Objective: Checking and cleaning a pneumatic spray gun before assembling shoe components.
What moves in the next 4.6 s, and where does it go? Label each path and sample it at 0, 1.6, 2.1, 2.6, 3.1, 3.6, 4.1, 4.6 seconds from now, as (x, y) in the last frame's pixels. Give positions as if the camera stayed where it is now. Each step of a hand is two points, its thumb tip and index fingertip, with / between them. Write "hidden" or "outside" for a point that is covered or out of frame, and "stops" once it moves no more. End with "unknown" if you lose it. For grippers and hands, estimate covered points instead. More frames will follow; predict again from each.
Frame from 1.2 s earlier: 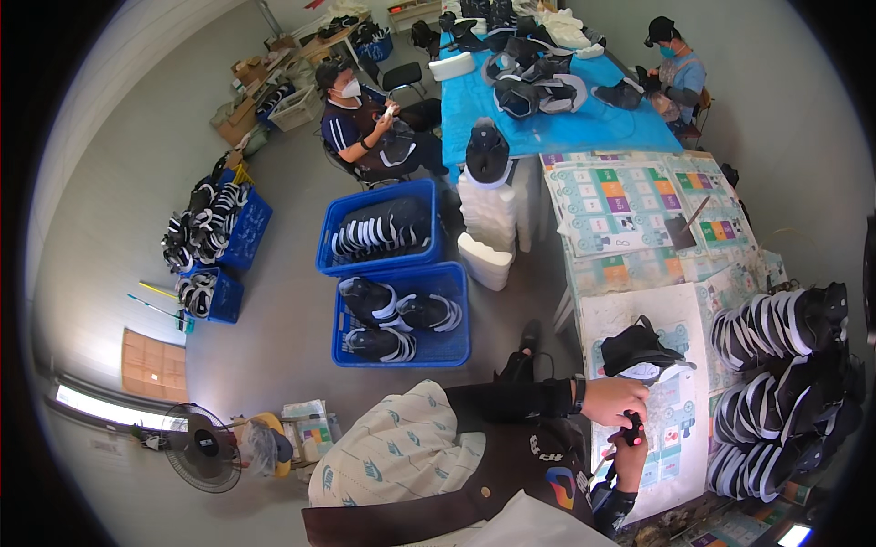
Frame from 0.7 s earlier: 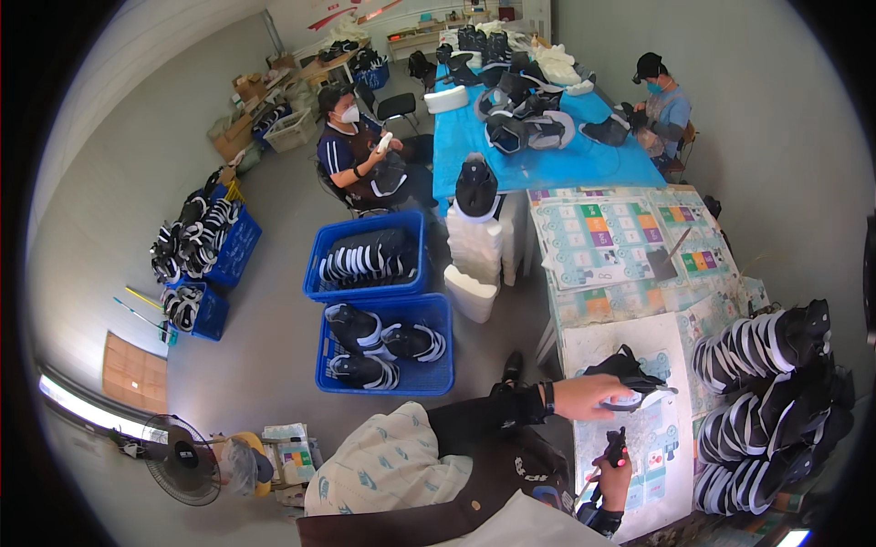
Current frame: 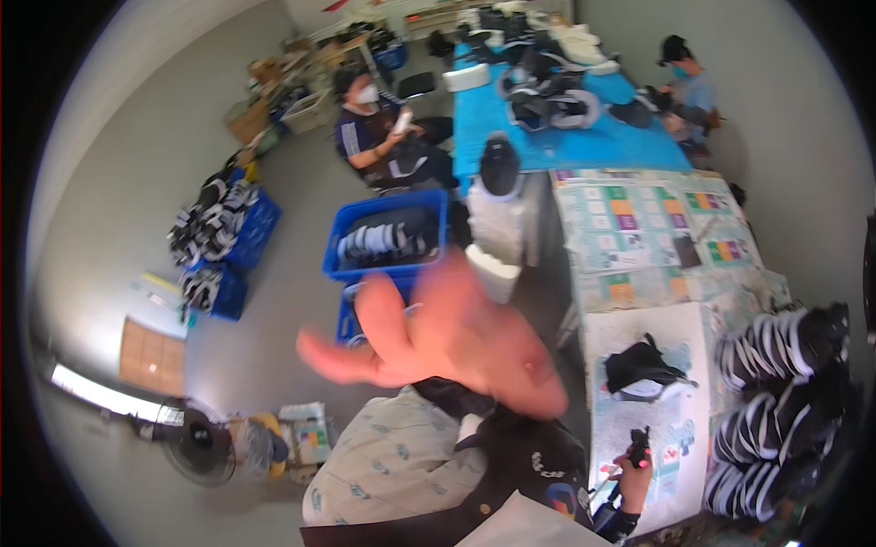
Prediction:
left hand: (363, 351)/(424, 226) (587, 430)/(558, 425) (361, 385)/(322, 245) (574, 376)/(568, 372) (594, 358)/(621, 319) (625, 358)/(653, 302) (583, 356)/(582, 324) (603, 383)/(609, 361)

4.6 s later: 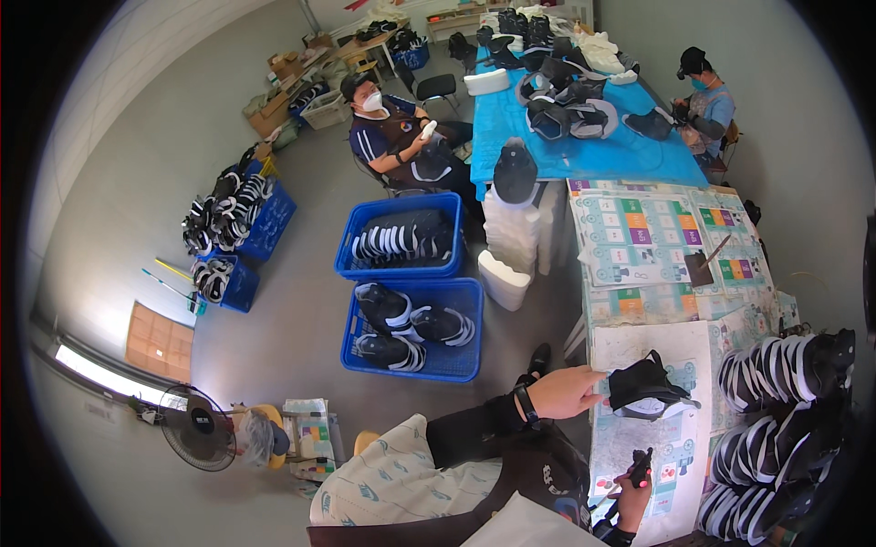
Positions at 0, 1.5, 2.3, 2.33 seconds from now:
left hand: (599, 395)/(606, 373) (583, 408)/(591, 387) (594, 441)/(604, 424) (593, 441)/(604, 424)

